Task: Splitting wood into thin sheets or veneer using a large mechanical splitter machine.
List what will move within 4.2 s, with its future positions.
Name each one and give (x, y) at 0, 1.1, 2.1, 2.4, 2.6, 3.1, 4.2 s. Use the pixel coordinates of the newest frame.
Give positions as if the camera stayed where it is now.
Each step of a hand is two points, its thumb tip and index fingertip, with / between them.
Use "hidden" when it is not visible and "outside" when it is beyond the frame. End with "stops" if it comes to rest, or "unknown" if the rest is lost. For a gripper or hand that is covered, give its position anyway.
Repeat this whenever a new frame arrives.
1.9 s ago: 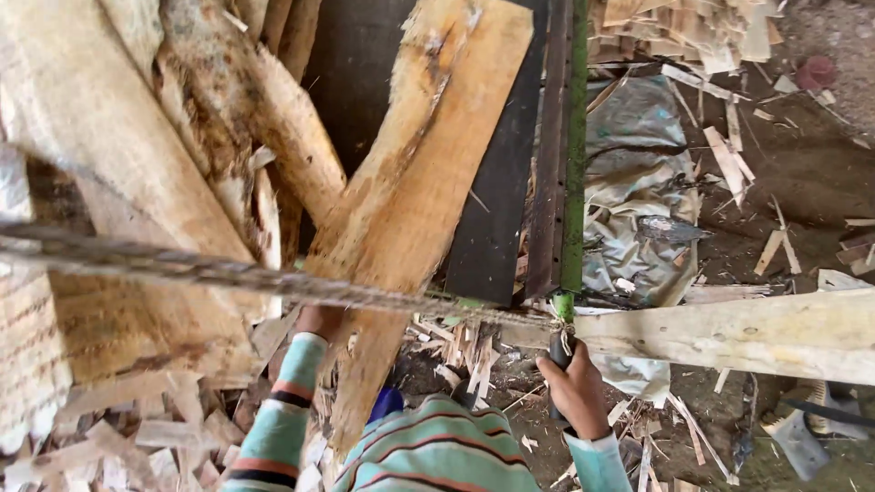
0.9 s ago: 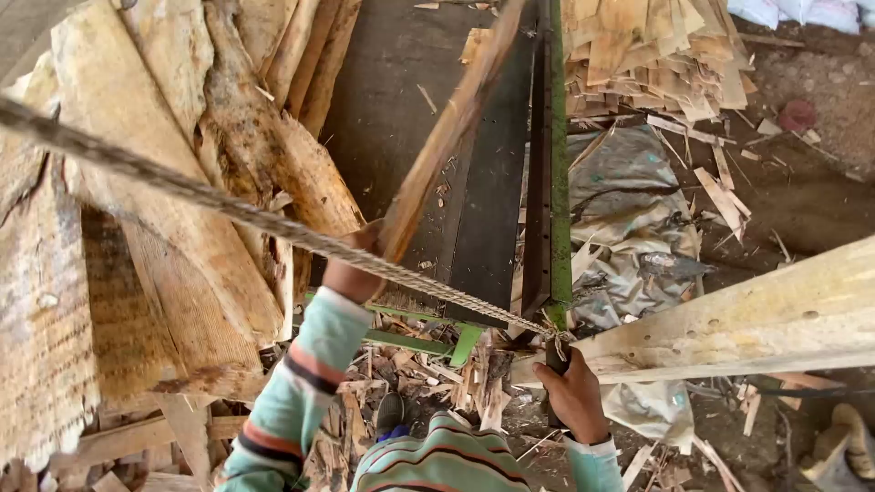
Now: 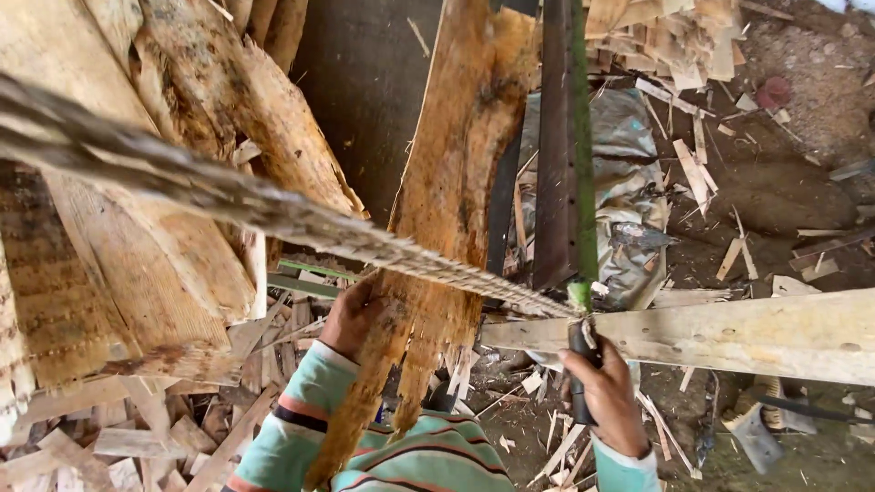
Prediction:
green cutter blade arm with black handle: (570, 178) (537, 184) (569, 171) (568, 180) (566, 176) (554, 183) (569, 172)
long orange veneer sheet with ragged end: (444, 219) (466, 191) (483, 173) (485, 178) (483, 179) (480, 179) (474, 172)
left hand: (385, 299)/(387, 274) (428, 252)/(421, 234) (436, 245)/(434, 223) (435, 244)/(432, 223) (433, 242)/(427, 221) (580, 389)/(605, 346) (407, 296)/(385, 268)
right hand: (565, 355)/(570, 342) (507, 347)/(516, 344) (552, 353)/(558, 350) (548, 350)/(552, 352) (547, 348)/(552, 347) (548, 359)/(557, 345) (595, 352)/(559, 346)

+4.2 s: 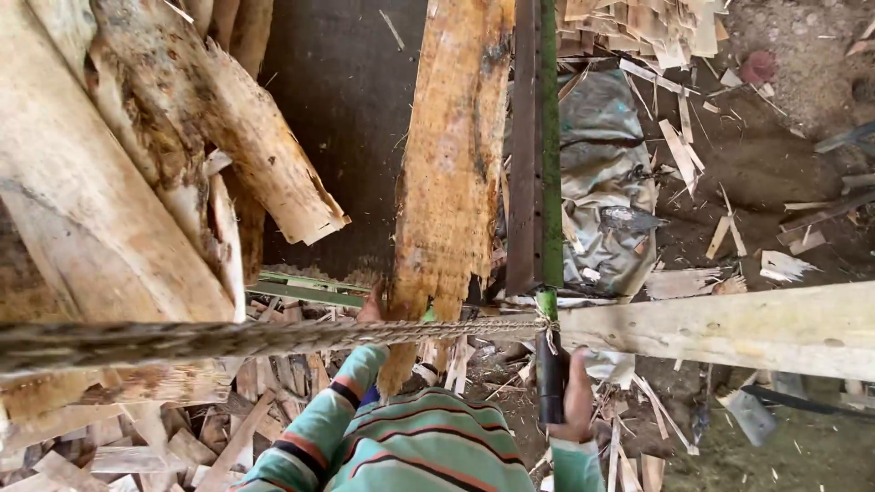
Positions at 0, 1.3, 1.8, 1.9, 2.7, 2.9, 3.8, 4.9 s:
green cutter blade arm with black handle: (540, 171) (528, 200) stops
long orange veneer sheet with ragged end: (448, 171) (324, 263) (312, 266) (308, 271) (313, 279) (322, 283) (332, 284) (374, 286)
narrow brown veneer strip: hidden (446, 169) (446, 169) (440, 176) (429, 249) (431, 247) (439, 253) (452, 335)
left hand: (387, 300)/(363, 273) (357, 352)/(353, 327) (311, 394)/(312, 359) (312, 400)/(310, 362) (312, 392)/(312, 359) (320, 393)/(318, 359) (340, 355)/(343, 344) (354, 358)/(357, 351)
right hand: (572, 353)/(537, 347) (412, 263)/(422, 237) (421, 268)/(427, 265) (422, 252)/(420, 257) (409, 298)/(406, 298) (406, 299)/(402, 306) (400, 309)/(392, 306) (471, 336)/(466, 338)

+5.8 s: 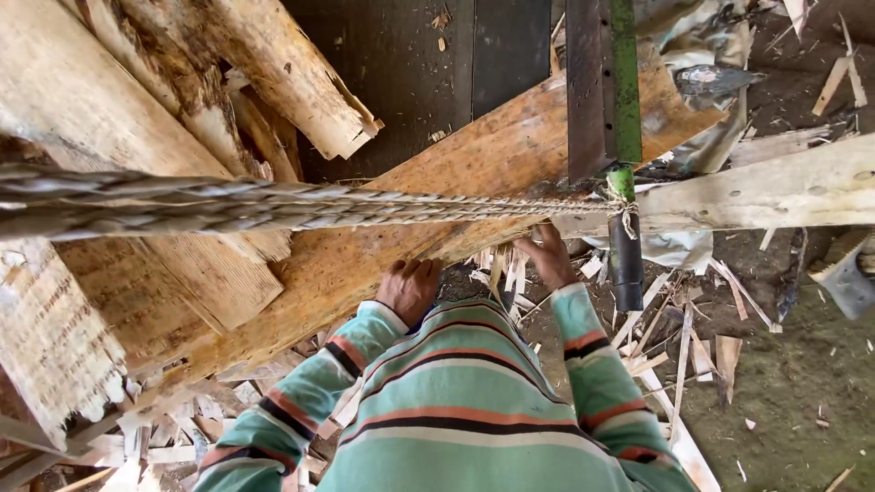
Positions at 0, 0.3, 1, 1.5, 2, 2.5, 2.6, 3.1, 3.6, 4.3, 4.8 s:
long orange veneer sheet with ragged end: (431, 205) (434, 198) (438, 205) (457, 203) (441, 204) (479, 186) (478, 175) (463, 183) (417, 250) (76, 431) (118, 283)
narrow brown veneer strip: (513, 239) (479, 266) (523, 301) hidden hidden hidden hidden hidden hidden hidden hidden
left hand: (434, 282)/(434, 273) (449, 274)/(449, 260) (447, 262)/(451, 250) (374, 296)/(349, 270) (426, 278)/(420, 263) (465, 237)/(455, 188) (464, 237)/(455, 188) (424, 192)/(391, 146) (378, 253)/(357, 226) unknown
right hand: (521, 243)/(529, 228) (461, 297)/(461, 284) (471, 353)/(481, 346) (490, 282)/(507, 257) (476, 248)/(485, 238) (475, 316)/(476, 314) (509, 361)/(509, 355) (608, 409)/(598, 396) (542, 319)/(550, 299) (420, 300)/(430, 244) (448, 384)/(436, 334)

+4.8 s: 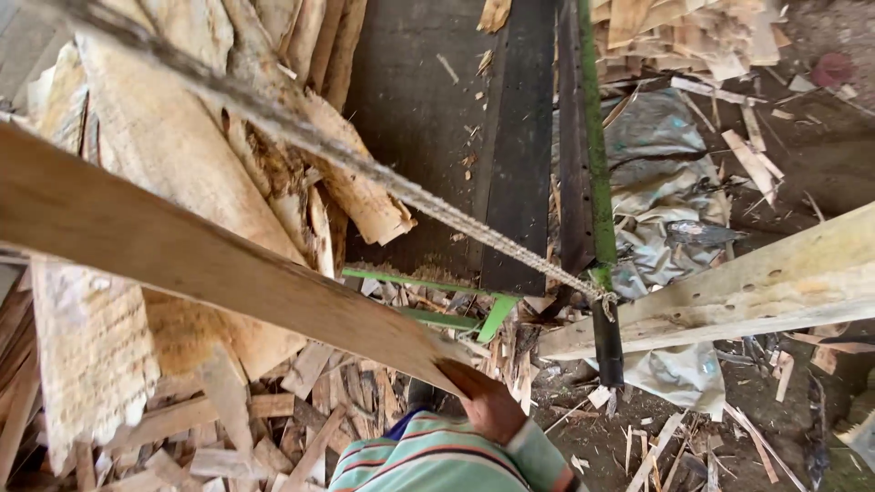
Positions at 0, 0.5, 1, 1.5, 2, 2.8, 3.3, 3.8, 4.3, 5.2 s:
green cutter blade arm with black handle: (588, 164) (588, 164) (588, 164) (577, 143) (571, 138) (562, 170) (560, 153) (570, 146) (569, 147) (578, 180)
long orange veneer sheet with ragged end: (205, 267) (472, 148) (498, 187) (494, 194) (500, 143) (512, 141) (470, 165) (396, 213) (340, 225) (329, 149)
right hand: (446, 414)/(439, 365) (470, 402)/(478, 355) (455, 306)/(473, 282) (626, 316)/(598, 309) (572, 314)/(586, 295) (540, 339)/(560, 326) (563, 322)/(578, 314) (576, 331)/(581, 319) (573, 320)/(586, 315) (573, 321)/(584, 323)

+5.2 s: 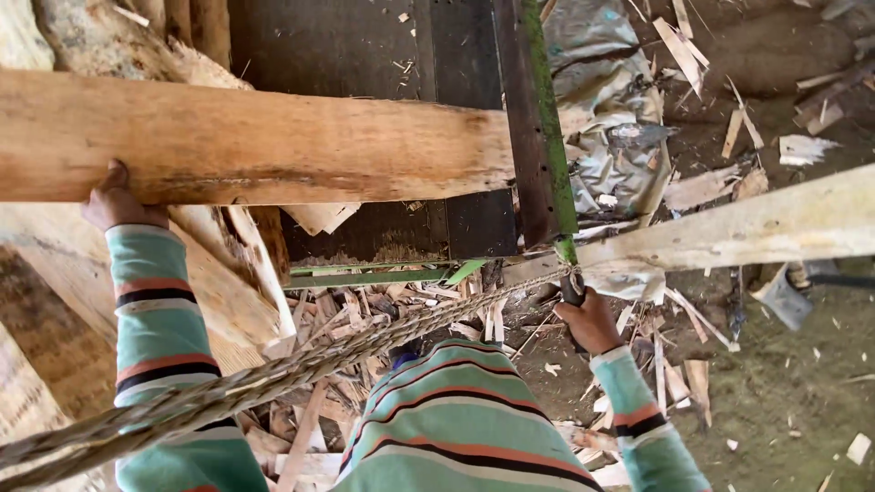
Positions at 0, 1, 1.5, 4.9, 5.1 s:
green cutter blade arm with black handle: (540, 137) (540, 102) (520, 105) (506, 138) (506, 138)
long orange veneer sheet with ragged end: (232, 148) (169, 172) (370, 253) hidden hidden
wide pale curved veneer sheet: (82, 267) (82, 267) (82, 267) outside (2, 222)
left hand: (110, 159)/(103, 160) (96, 208)/(108, 187) (329, 248)/(324, 230) (174, 297)/(162, 280) (219, 300)/(215, 291)
right hand: (559, 306)/(570, 304) (564, 314)/(579, 316) (539, 303)/(545, 301) unknown

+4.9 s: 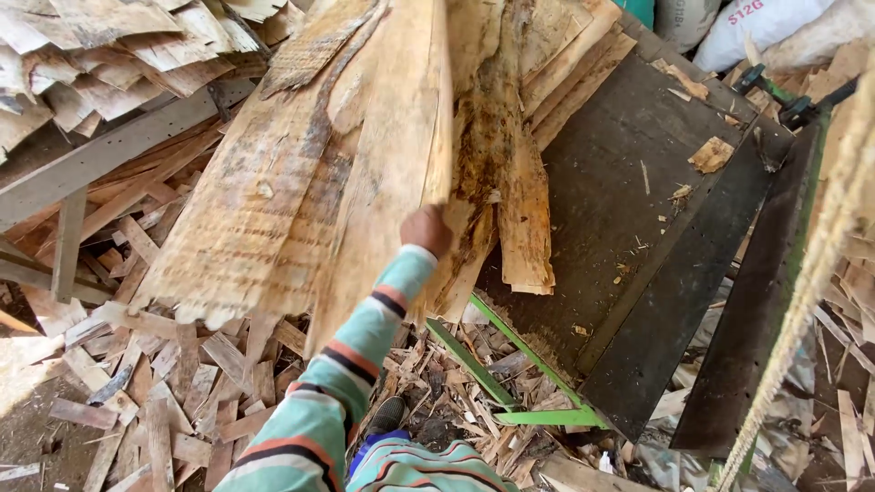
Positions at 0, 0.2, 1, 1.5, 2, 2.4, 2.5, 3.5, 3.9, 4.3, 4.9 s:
green cutter blade arm with black handle: (766, 294) (766, 294) (766, 294) (766, 294) (766, 294) (766, 294) (766, 294) (766, 294) (751, 368) (741, 358) (745, 365)
wide pale curved veneer sheet: (431, 102) (486, 123) (466, 199) stops
narrow tapered veneer sheet: (376, 191) (376, 191) (387, 177) (365, 189) (412, 195) (538, 240) (600, 270) (638, 335) (642, 322) (646, 310) (648, 313)
left hand: (438, 224)/(441, 210) (455, 250)/(456, 243) (392, 323)/(372, 284) (317, 288)/(323, 270) (418, 344)/(414, 316) (504, 411)/(504, 377) (543, 434)/(541, 380) (526, 449)/(524, 438) (562, 410)/(546, 380) (565, 394)/(560, 377) (580, 385)/(571, 363)

